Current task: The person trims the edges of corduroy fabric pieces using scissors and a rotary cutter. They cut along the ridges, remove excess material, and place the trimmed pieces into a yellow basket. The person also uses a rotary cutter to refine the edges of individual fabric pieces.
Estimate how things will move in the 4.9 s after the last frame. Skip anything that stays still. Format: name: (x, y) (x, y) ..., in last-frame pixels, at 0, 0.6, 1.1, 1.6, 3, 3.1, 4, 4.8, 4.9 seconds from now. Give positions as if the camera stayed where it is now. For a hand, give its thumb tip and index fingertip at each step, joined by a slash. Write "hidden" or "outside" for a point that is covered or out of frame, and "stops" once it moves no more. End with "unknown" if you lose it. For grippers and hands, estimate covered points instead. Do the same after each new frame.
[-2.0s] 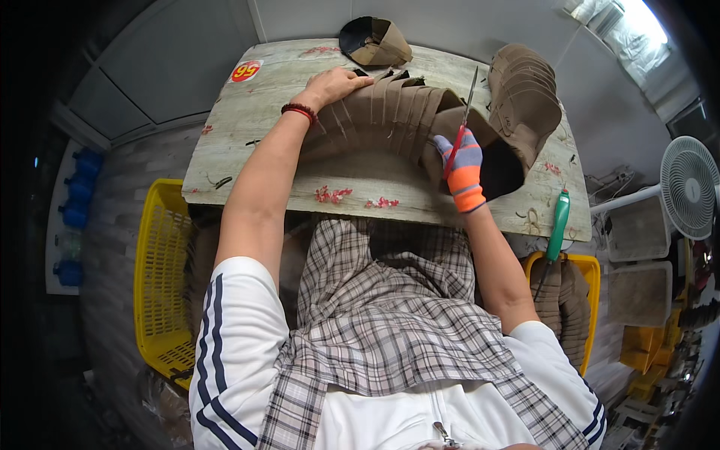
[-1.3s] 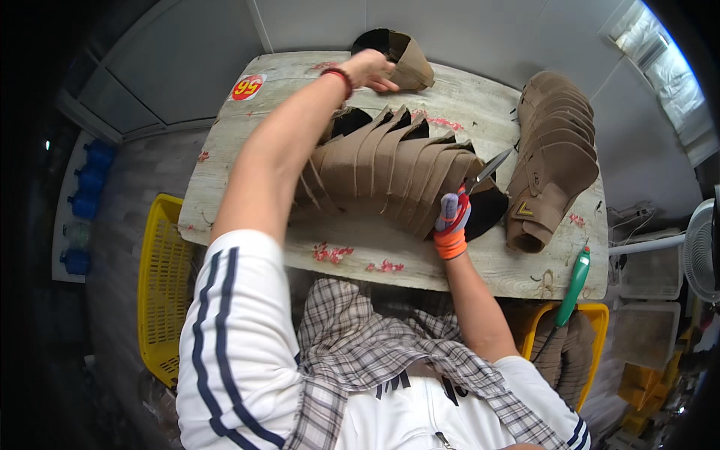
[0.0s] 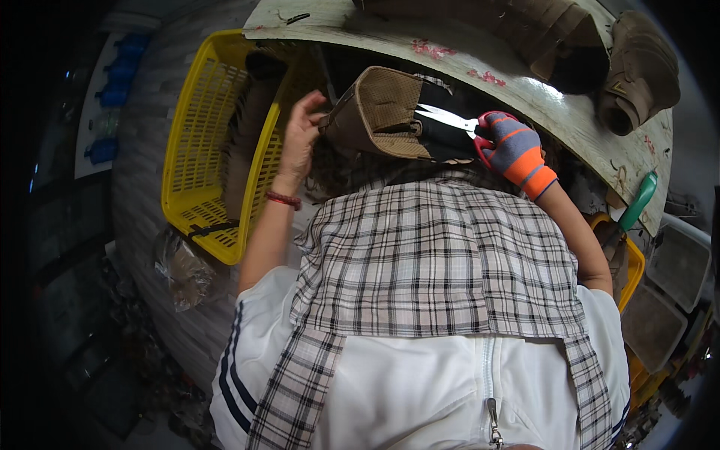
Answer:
red-handled scissors: (470, 125) (465, 117) (434, 106) (442, 105) (447, 168) (451, 165) (439, 145) (420, 148) (431, 145)
single brown fabric shoe upper: (385, 112) (390, 113) (394, 115) (394, 117) (381, 143) stops
left hand: (321, 128)/(322, 93) (367, 114)/(366, 105) (373, 113)/(369, 102) (370, 116)/(368, 105) (352, 156)/(357, 142) (355, 155)/(360, 141) (356, 163)/(359, 146) (356, 165)/(360, 151) (357, 167)/(361, 153)
right hand: (481, 140)/(483, 123) (475, 131)/(479, 117) (446, 115)/(450, 98) (452, 115)/(457, 100) (459, 176)/(461, 157) (464, 174)/(466, 158) (453, 156)/(454, 139) (437, 154)/(440, 138) (446, 156)/(452, 140)

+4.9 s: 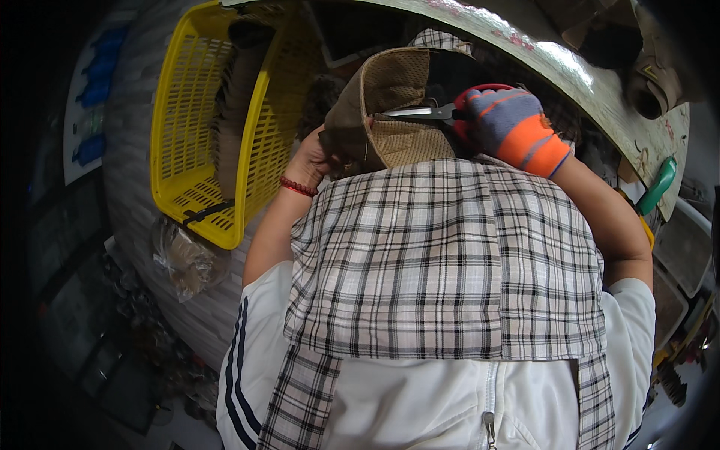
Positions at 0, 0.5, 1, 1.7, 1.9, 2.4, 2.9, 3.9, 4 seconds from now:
red-handled scissors: (444, 112) (469, 121) (470, 126) (436, 123) (434, 123) (459, 109) (444, 100) (466, 132) (487, 133)
single brown fabric shoe upper: (387, 108) (390, 114) (387, 115) (388, 113) (388, 112) (390, 102) (393, 101) (384, 95) (383, 92)
left hand: (359, 138)/(363, 122) (364, 141)/(372, 124) (365, 141)/(374, 122) (358, 144)/(363, 126) (361, 141)/(365, 126) (353, 111)/(355, 96) (364, 96)/(362, 84) (345, 101)/(343, 84) (342, 108)/(344, 85)
right hand: (463, 125)/(469, 107) (489, 133)/(492, 114) (477, 150)/(496, 120) (455, 136)/(464, 119) (456, 137)/(464, 121) (474, 111)/(500, 145) (449, 97)/(484, 140) (474, 150)/(488, 141) (489, 148)/(501, 145)

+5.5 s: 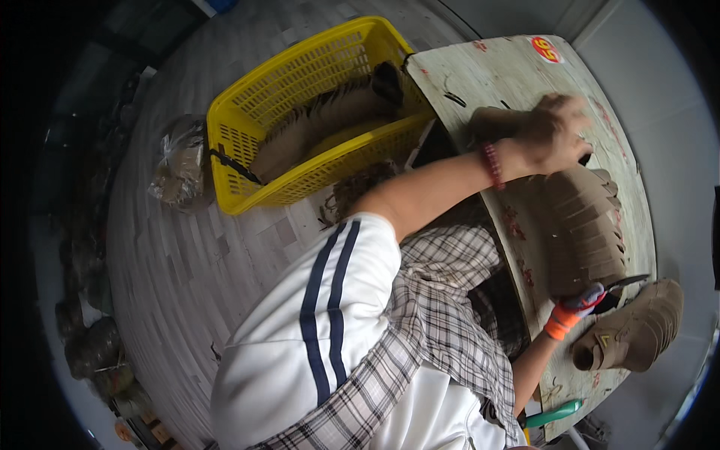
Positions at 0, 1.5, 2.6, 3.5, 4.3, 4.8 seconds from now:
red-handled scissors: (608, 288) (633, 245) (615, 248) (595, 357) (583, 364) (583, 364)
long stack of brown shoe uppers: (574, 214) (570, 176) (558, 169) (555, 160) stops
short stack of brown shoe uppers: (636, 328) (636, 328) (636, 328) (636, 328) (639, 306) (643, 299)
left hand: (575, 146)/(573, 126) (525, 120)/(537, 128) (493, 152)/(507, 141) (535, 321)/(550, 318) (571, 321)/(599, 291) (620, 252)/(624, 246)
right hand: (591, 291)/(597, 280) (617, 243)/(619, 238) (599, 244)/(599, 239) (591, 359)/(588, 365) (643, 335)/(640, 312) (634, 327)/(636, 323)

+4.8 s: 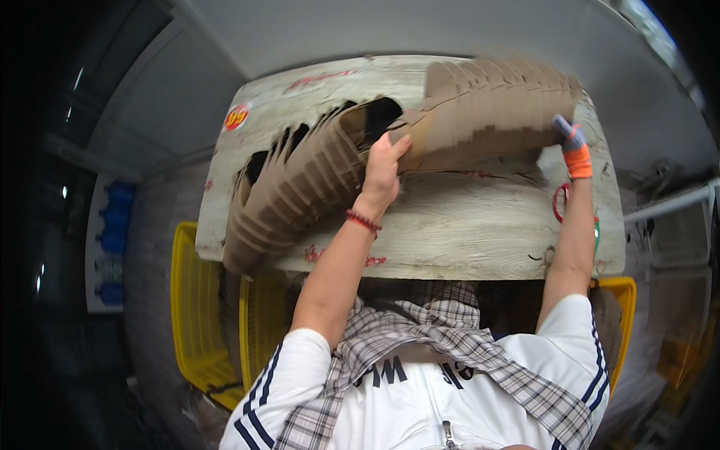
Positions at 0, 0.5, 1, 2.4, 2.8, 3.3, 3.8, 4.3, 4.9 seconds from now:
red-handled scissors: (561, 197) (561, 197) (561, 197) (568, 212) (407, 188) (387, 171) (389, 168) (386, 168) (394, 204)
long stack of brown shoe uppers: (304, 182) (304, 182) (304, 182) (299, 192) stops
short stack of brown shoe uppers: (495, 110) (486, 132) (511, 116) (492, 117) stops
left hand: (410, 137)/(414, 125) (402, 133)/(387, 126) (463, 150)/(448, 120) (307, 152)/(311, 141) (310, 146)/(315, 132) (311, 149)/(317, 134) unknown
right hand: (549, 122)/(549, 116) (545, 128)/(547, 120) (581, 113)/(579, 107) (548, 221)/(561, 210) (424, 202)/(427, 173) (415, 177)/(411, 157) (420, 171)/(414, 146) (422, 172)/(415, 146) (419, 216)/(427, 201)

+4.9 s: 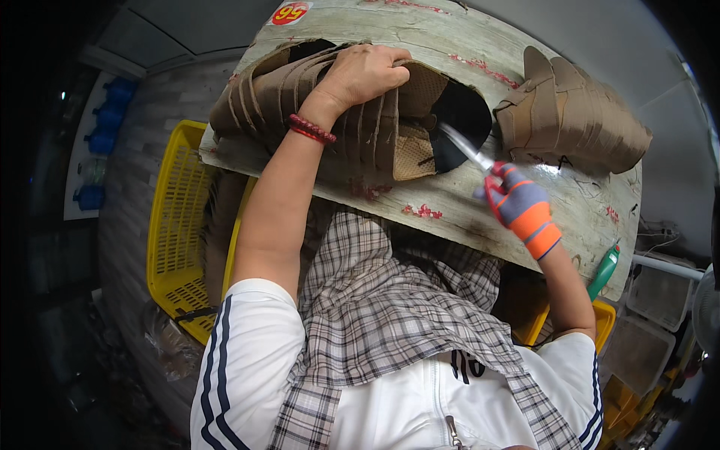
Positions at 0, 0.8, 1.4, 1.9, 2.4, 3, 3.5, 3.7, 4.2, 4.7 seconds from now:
red-handled scissors: (484, 163) (577, 225) (595, 218) (603, 205) (603, 211) stops
long stack of brown shoe uppers: (347, 112) (341, 99) (333, 99) (333, 99) (333, 99) (333, 99) (333, 99) (315, 82) (322, 95) (315, 100)
short stack of brown shoe uppers: (574, 118) (574, 118) (574, 118) (574, 118) (575, 115) (561, 203) (534, 209) (524, 204) (508, 184) (501, 150)
left hand: (398, 71)/(403, 58) (457, 158)/(428, 120) (462, 242)/(466, 220) (477, 173)/(474, 149) (512, 92)/(503, 90) (458, 136)/(438, 100) (414, 140)/(428, 108) (409, 126)/(426, 106) (365, 64)/(355, 48) (365, 69)/(344, 56)
right hand: (484, 181)/(492, 168) (568, 224)/(579, 227) (587, 219)/(596, 223) (590, 205)/(599, 211) (611, 130)/(608, 121) (606, 246)/(618, 225) (572, 249)/(574, 233) (566, 249)/(567, 233) (555, 227)/(564, 198) (538, 170)/(539, 150)

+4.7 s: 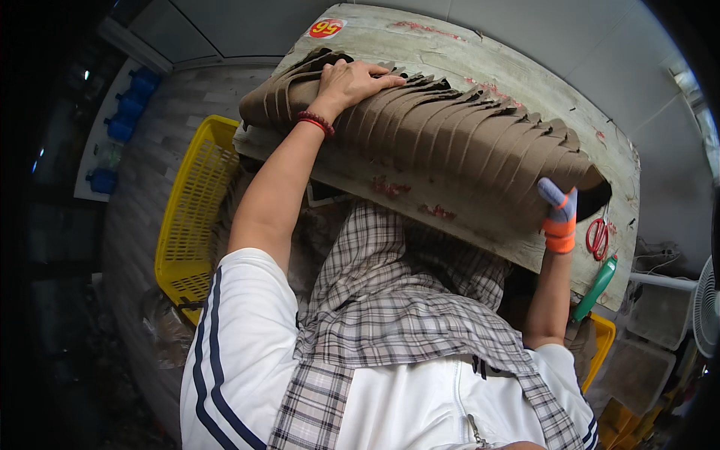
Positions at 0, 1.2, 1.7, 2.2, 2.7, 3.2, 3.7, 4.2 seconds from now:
long stack of brown shoe uppers: (349, 110) (349, 110) (347, 106) (348, 105) (350, 106) (356, 108) (365, 107) (378, 108)
short stack of brown shoe uppers: (512, 160) (504, 153) (511, 150) (512, 148) (520, 151) (532, 158) (540, 164) (545, 170)
left hand: (402, 85)/(383, 73) (340, 106)/(316, 84) (348, 103)/(374, 93) (394, 115)/(391, 92) (438, 130)/(434, 106) (467, 139)/(501, 133) (516, 155)/(508, 122) (526, 163)/(548, 163)
right hand: (543, 184)/(544, 166) (567, 187)/(556, 185) (564, 182)/(552, 180) (563, 182)/(552, 178) (560, 180)/(553, 171) (558, 182)/(549, 176) (554, 180)/(547, 174) (552, 179)/(546, 172)

